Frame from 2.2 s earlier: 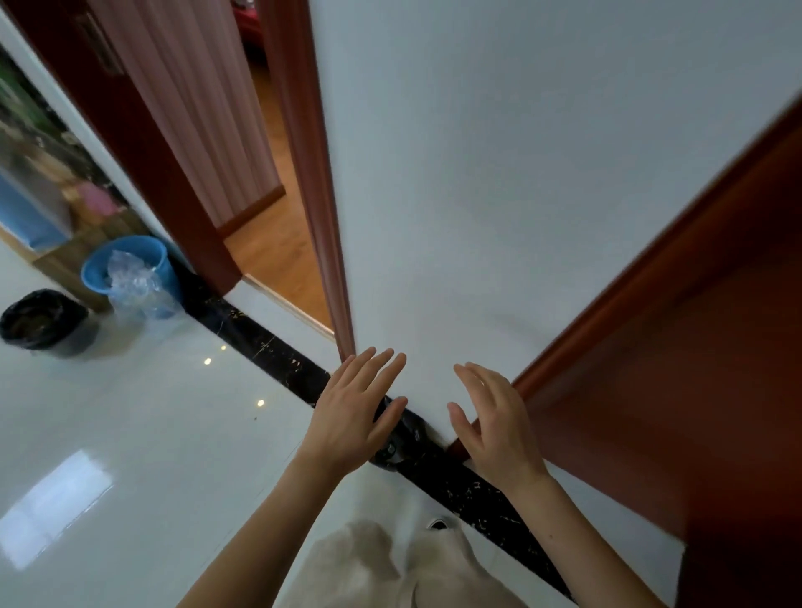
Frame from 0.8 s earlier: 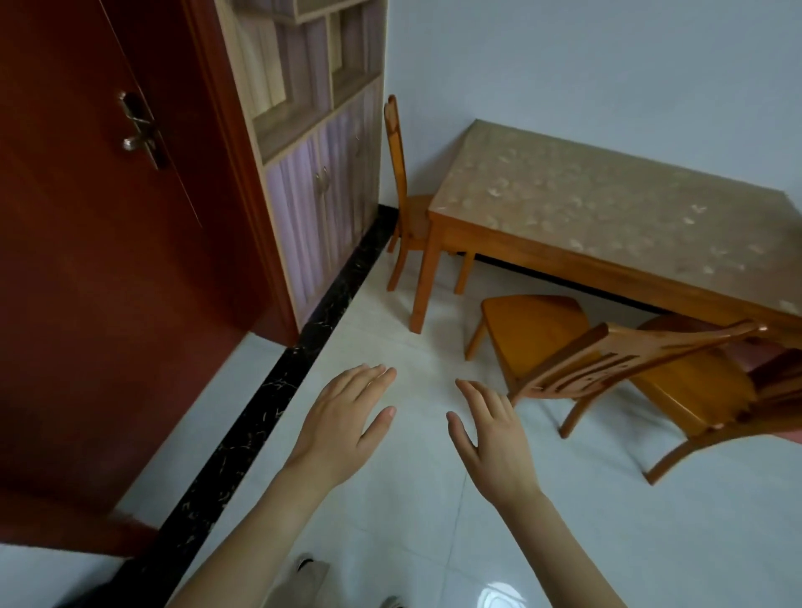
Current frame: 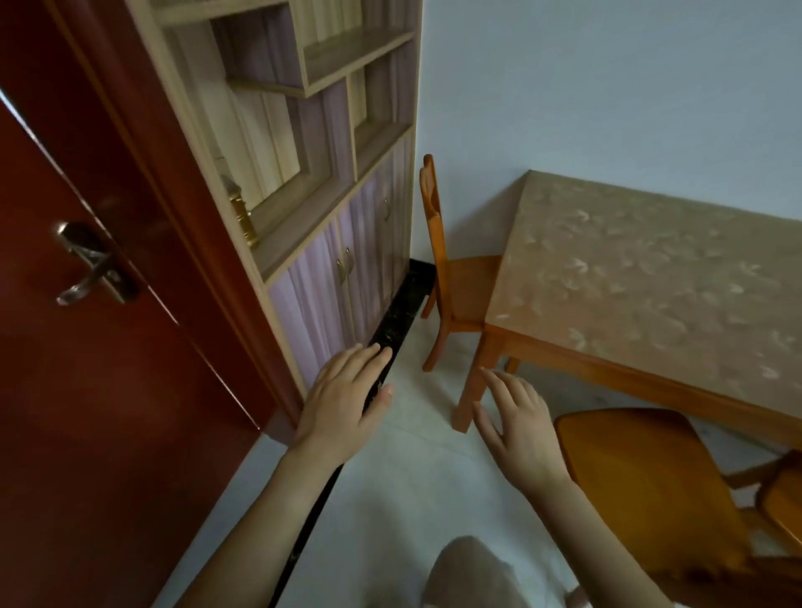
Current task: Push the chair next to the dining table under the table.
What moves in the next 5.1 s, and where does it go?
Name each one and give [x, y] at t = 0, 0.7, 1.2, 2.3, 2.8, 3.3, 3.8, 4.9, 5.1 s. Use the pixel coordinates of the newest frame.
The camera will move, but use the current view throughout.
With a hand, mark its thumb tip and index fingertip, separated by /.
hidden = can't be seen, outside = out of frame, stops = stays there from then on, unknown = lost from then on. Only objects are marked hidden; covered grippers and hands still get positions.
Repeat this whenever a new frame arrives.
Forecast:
wooden slat-back chair: [451, 278] [451, 278] [443, 269] [445, 270] [443, 258] [456, 248] [458, 246] [461, 232] [462, 228]
left hand: [388, 384]/[386, 351] [427, 203]/[423, 196] [421, 184]/[417, 170] [426, 190]/[417, 177] [422, 179]/[418, 166] [435, 171]/[434, 159] [442, 176]/[437, 165] [447, 174]/[443, 163] [447, 173]/[444, 162]
right hand: [475, 402]/[482, 373] [472, 211]/[473, 207] [426, 192]/[436, 187] [419, 216]/[429, 204] [413, 200]/[425, 189] [422, 191]/[436, 182] [428, 197]/[443, 189] [436, 194]/[449, 186] [435, 193]/[448, 185]

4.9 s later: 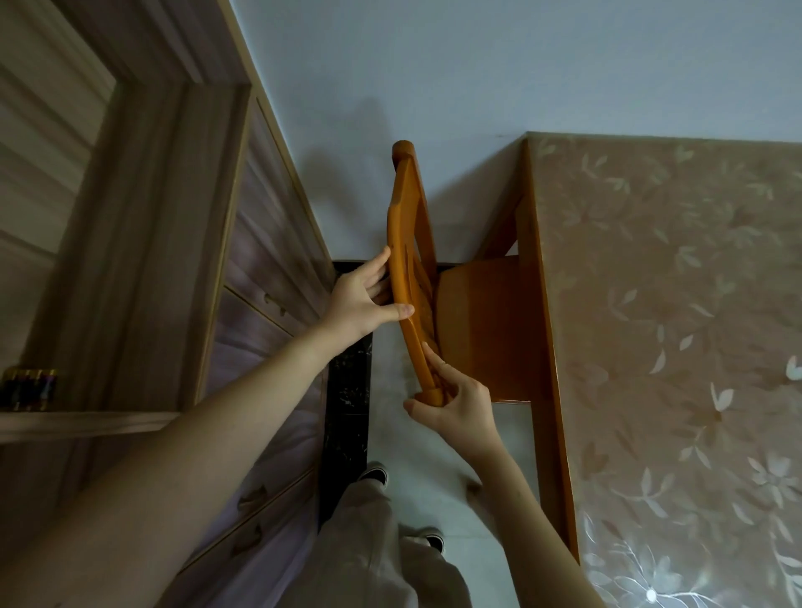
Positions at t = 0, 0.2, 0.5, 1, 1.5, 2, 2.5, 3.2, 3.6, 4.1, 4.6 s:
wooden slat-back chair: [434, 303] [434, 300] [433, 300] [431, 310] [459, 348] stops
left hand: [412, 314]/[383, 252] [411, 309]/[383, 246] [410, 306]/[384, 243] [411, 307]/[391, 255] [507, 394]/[522, 320] outside/[571, 575] outside outside unknown
right hand: [406, 399]/[424, 343] [403, 394]/[421, 337] [401, 392]/[421, 336] [402, 391]/[423, 346] [571, 473]/[591, 406] outside outside outside unknown

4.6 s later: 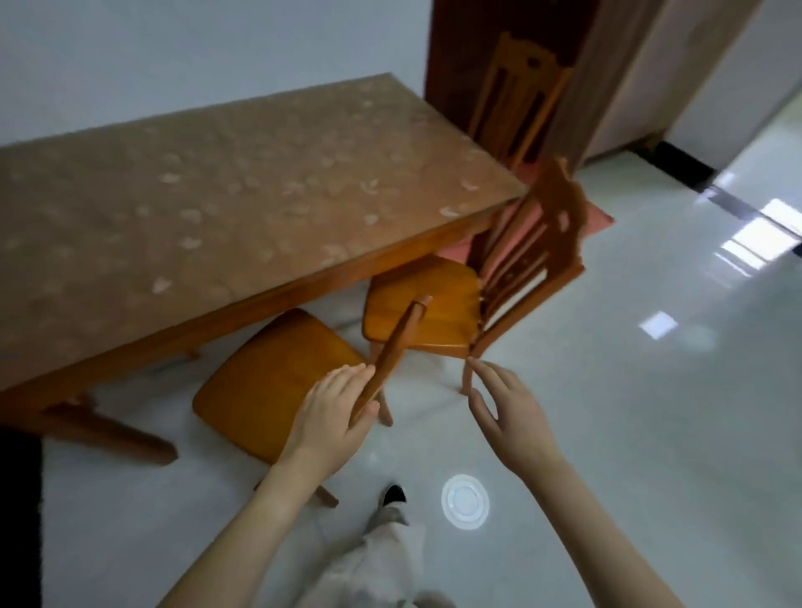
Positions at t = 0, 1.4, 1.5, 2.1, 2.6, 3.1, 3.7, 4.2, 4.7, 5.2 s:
wooden slat-back chair: [294, 386] [318, 389] [317, 390] [298, 395] [271, 396] [254, 388] [235, 378] [223, 373] [217, 377] [224, 370]
left hand: [376, 400]/[371, 369] [369, 385]/[356, 401] [367, 386]/[355, 399] [323, 403]/[309, 404] [254, 424]/[242, 421] [205, 418]/[194, 415] [156, 378]/[147, 377] [122, 367]/[112, 365] [118, 369]/[111, 366] [124, 358]/[116, 356]
right hand: [469, 388]/[468, 363] [396, 357]/[384, 357] [396, 356]/[385, 355] [355, 380]/[347, 379] [299, 407]/[288, 399] [252, 404]/[247, 394] [203, 368]/[195, 358] [166, 357]/[161, 349] [162, 359]/[153, 347] [164, 349]/[162, 338]

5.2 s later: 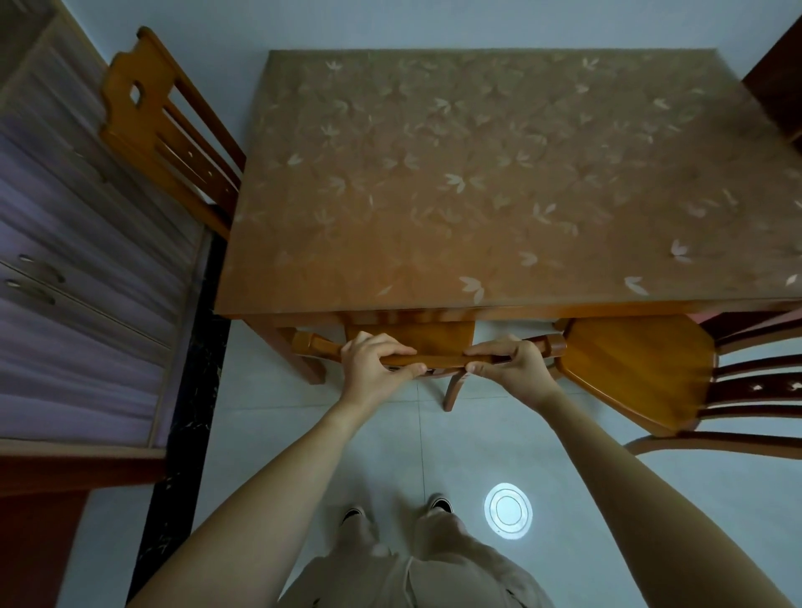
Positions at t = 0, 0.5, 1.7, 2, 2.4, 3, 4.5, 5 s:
left hand: [426, 360]/[415, 351] [422, 363]/[412, 352] [403, 598]/[432, 539] outside outside outside outside outside
right hand: [467, 367]/[465, 353] [469, 367]/[465, 354] outside/[511, 604] outside outside outside outside outside

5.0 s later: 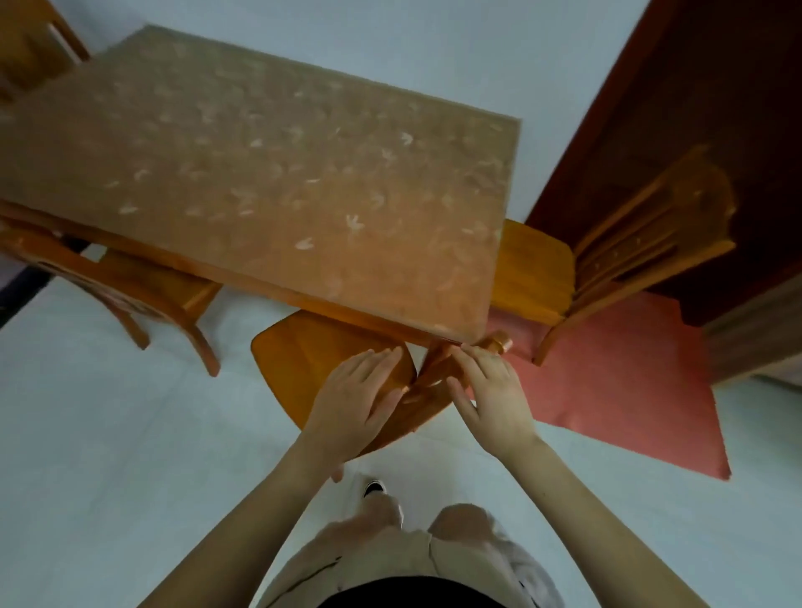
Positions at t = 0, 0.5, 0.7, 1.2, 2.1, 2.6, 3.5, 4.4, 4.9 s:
wooden slat-back chair: [370, 382] [372, 380] [362, 388] [359, 386] [334, 385] [311, 371] [275, 351] [261, 360] [264, 350]
left hand: [403, 383]/[396, 356] [412, 415]/[390, 387] [425, 434]/[399, 416] [424, 414]/[403, 421] [329, 434]/[312, 441] [261, 413]/[247, 418] [182, 348]/[178, 348] [140, 371]/[146, 357] [155, 348]/[158, 337]
right hand: [452, 376]/[453, 353] [438, 407]/[422, 375] [451, 417]/[432, 390] [445, 404]/[429, 394] [362, 432]/[354, 424] [297, 419]/[292, 409] [205, 359]/[223, 352] [184, 386]/[175, 375] [195, 361]/[202, 351]

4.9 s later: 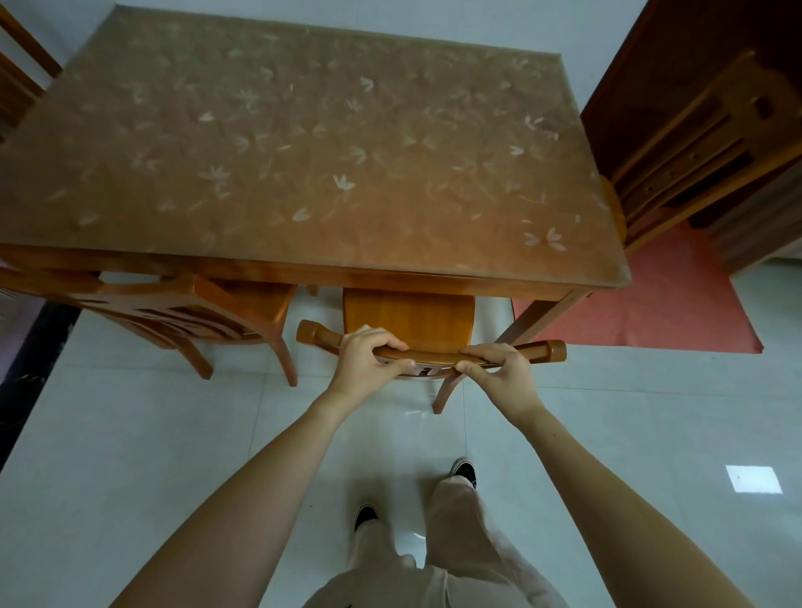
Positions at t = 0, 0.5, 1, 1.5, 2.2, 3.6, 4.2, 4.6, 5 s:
wooden slat-back chair: [417, 341] [422, 333] [425, 325] [430, 321] [424, 311] stops
left hand: [415, 360]/[409, 349] [414, 326]/[408, 317] [420, 307]/[415, 298] [426, 299]/[420, 289] [415, 336]/[413, 303] outside outside outside outside
right hand: [459, 363]/[458, 351] [456, 330]/[458, 319] [460, 311]/[463, 300] [466, 300]/[468, 291] [473, 324]/[470, 305] outside outside outside outside

